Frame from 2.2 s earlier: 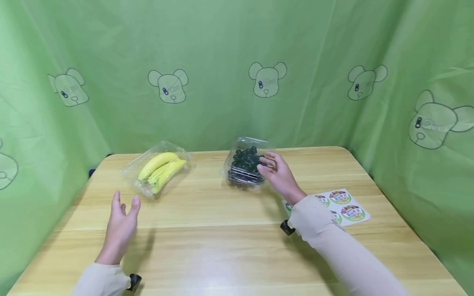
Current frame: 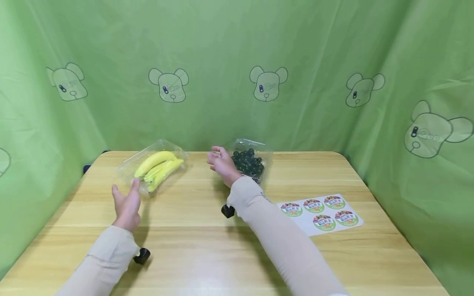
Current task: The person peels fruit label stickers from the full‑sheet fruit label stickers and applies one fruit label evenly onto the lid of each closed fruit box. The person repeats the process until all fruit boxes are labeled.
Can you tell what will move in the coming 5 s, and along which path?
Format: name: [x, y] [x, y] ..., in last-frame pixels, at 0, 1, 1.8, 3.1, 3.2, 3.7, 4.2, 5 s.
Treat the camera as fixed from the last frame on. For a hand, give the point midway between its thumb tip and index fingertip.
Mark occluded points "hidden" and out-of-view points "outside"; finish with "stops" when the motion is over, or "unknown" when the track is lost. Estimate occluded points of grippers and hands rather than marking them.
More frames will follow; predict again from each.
clear plastic box of bananas: [155, 168] [155, 168] [154, 169] [158, 176] stops
left hand: [136, 181] [145, 176] [147, 171] [140, 176] stops
right hand: [222, 151] [218, 154] [218, 156] [213, 160] [213, 161] [210, 167] [207, 169] [205, 174]

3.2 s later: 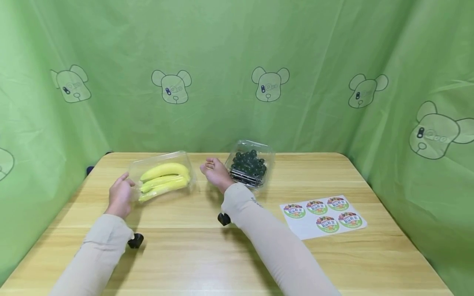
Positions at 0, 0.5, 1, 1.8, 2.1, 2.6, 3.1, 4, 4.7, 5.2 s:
right hand: [215, 162] [213, 168] [209, 170] [207, 175] [207, 175] [207, 175] [207, 175] [208, 174] [211, 171] [214, 169]

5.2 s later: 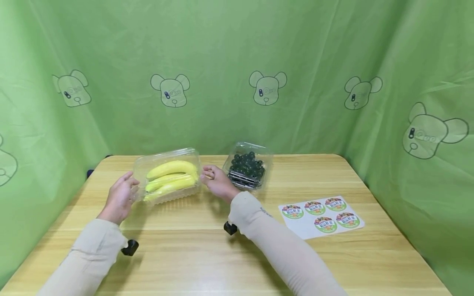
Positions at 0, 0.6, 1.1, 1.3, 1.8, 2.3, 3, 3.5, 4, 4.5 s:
clear plastic box of bananas: [168, 176] [172, 177] [175, 177] [176, 178] [179, 180] [183, 181] [187, 183] [187, 186] [188, 189] [190, 192]
right hand: [213, 171] [218, 172] [222, 171] [224, 171] [227, 170] [230, 170] [232, 172] [233, 171] [235, 174] [237, 176]

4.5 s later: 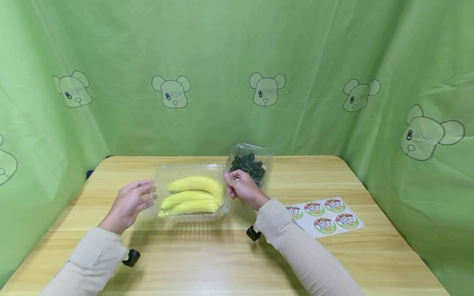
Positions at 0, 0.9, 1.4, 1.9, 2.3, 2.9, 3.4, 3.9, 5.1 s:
clear plastic box of bananas: [190, 192] [191, 201] [195, 203] [200, 202] [206, 201] [213, 199] [215, 200] [216, 200] [221, 205]
left hand: [166, 183] [169, 187] [174, 190] [179, 191] [185, 191] [192, 191] [194, 190] [194, 191] [200, 195]
right hand: [237, 176] [236, 183] [239, 184] [242, 183] [248, 182] [254, 180] [256, 179] [259, 182] [265, 189]

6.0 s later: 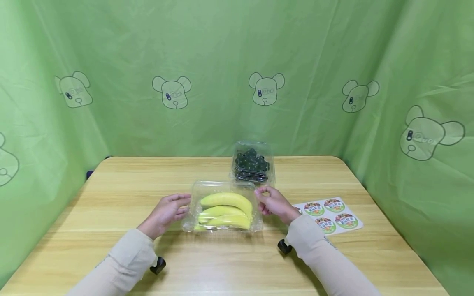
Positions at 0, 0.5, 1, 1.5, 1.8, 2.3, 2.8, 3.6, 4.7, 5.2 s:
right hand: [266, 192] [267, 194] [268, 196] [268, 196] [268, 195] [268, 195] [270, 196] [285, 197] [308, 205] [312, 211]

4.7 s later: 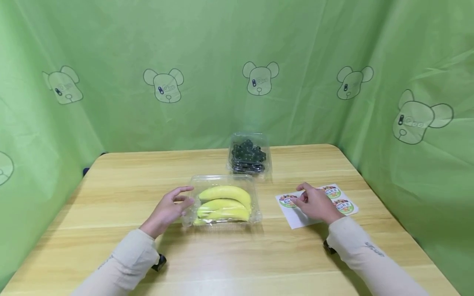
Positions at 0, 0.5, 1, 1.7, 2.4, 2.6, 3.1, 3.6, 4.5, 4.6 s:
left hand: [206, 193] [206, 193] [206, 193] [207, 193] [209, 191] [210, 191] [215, 184] [231, 180] [272, 183] [280, 184]
right hand: [305, 193] [309, 199] [309, 204] stops

